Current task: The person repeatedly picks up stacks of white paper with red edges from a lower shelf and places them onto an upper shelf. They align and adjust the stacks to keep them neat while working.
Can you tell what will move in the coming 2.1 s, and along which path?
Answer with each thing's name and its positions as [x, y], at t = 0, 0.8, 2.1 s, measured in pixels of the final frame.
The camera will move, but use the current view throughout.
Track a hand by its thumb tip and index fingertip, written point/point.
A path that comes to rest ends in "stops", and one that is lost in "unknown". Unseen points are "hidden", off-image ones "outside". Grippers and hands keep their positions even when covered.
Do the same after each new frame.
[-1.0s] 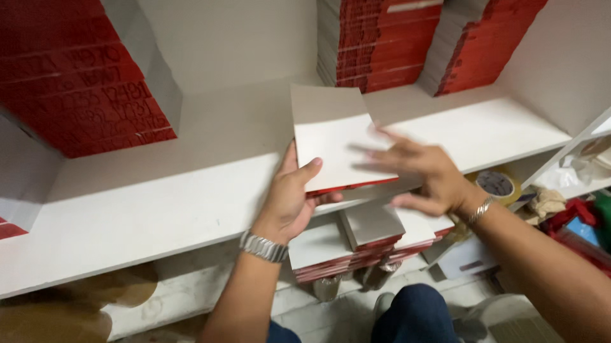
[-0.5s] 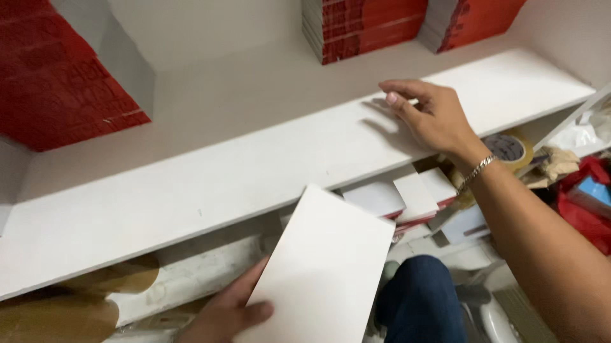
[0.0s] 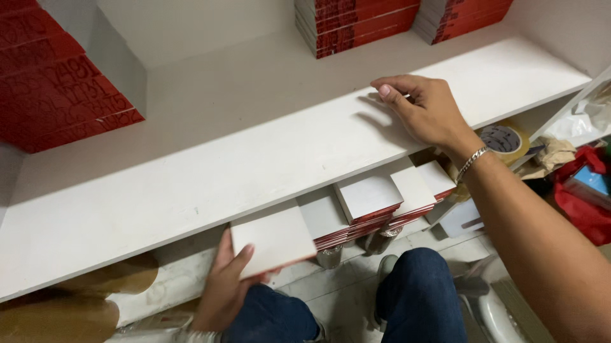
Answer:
white paper stack with red edge: [271, 235] [310, 215] [311, 215]
left hand: [255, 252]/[251, 229] [297, 229]/[281, 245] [303, 233]/[280, 232]

